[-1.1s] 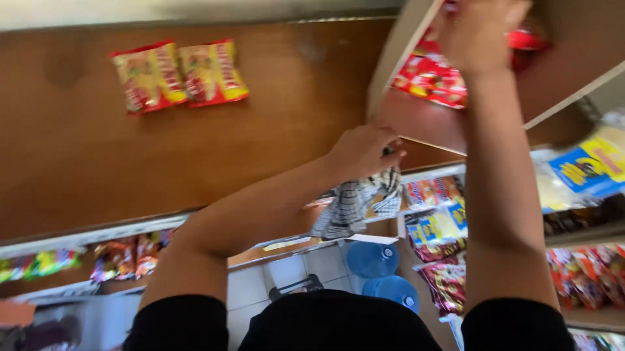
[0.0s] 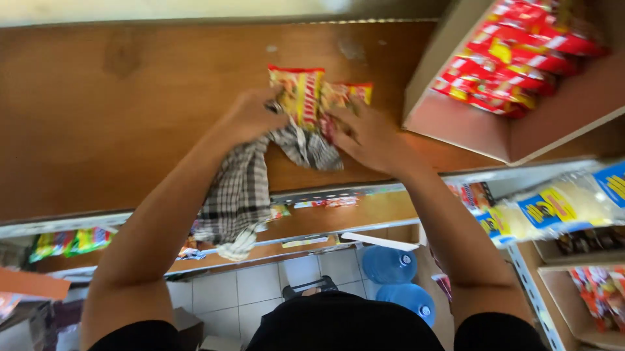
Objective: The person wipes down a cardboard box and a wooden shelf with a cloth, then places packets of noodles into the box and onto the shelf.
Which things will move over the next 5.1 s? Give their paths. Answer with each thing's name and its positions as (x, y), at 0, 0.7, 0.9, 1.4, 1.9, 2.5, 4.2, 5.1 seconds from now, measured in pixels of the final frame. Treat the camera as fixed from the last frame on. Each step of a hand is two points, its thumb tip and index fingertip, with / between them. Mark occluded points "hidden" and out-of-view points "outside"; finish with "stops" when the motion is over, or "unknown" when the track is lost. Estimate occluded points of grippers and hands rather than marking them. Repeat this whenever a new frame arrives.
red and yellow noodle packet: (297, 96) (325, 103) (325, 103) (325, 103) (325, 103) (325, 103) hidden hidden
red and yellow noodle packet: (344, 105) (364, 137) (369, 146) (450, 145) hidden hidden hidden hidden
checkered cloth: (249, 185) (272, 189) (290, 186) (311, 204) (310, 206) (310, 209) (300, 207) (364, 173)
open cardboard box of noodle packets: (513, 73) (513, 73) (513, 73) (513, 73) (513, 73) (513, 73) (513, 73) (491, 75)
left hand: (283, 114)/(275, 85) (297, 130)/(295, 93) (308, 133)/(308, 107) (330, 154)/(309, 156) (324, 154)/(308, 161) (322, 153)/(308, 158) (307, 146)/(297, 150) (416, 105)/(409, 61)
right hand: (328, 136)/(328, 108) (360, 174)/(367, 133) (369, 181)/(370, 141) (457, 180)/(482, 146) (542, 27)/(547, 23) (451, 90)/(456, 62) unknown

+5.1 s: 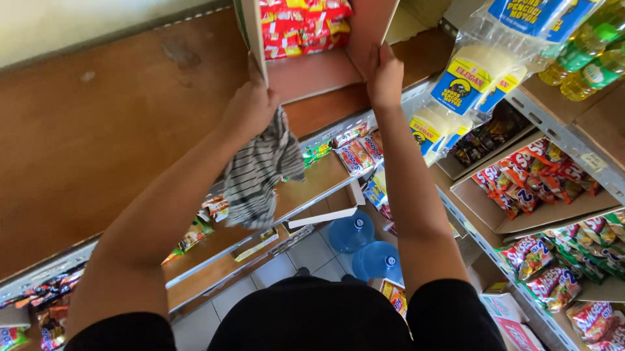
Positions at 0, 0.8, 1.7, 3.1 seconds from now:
checkered cloth: (260, 171) (283, 154) (395, 156) (202, 189)
open cardboard box of noodle packets: (314, 41) (307, 33) (301, 39) (301, 39)
left hand: (273, 90)/(246, 53) (284, 73)/(251, 41) (198, 156)/(181, 140) (158, 152)/(98, 131)
right hand: (372, 48)/(375, 52) (368, 42)/(377, 39) (406, 34)/(437, 4) (125, 170)/(100, 142)

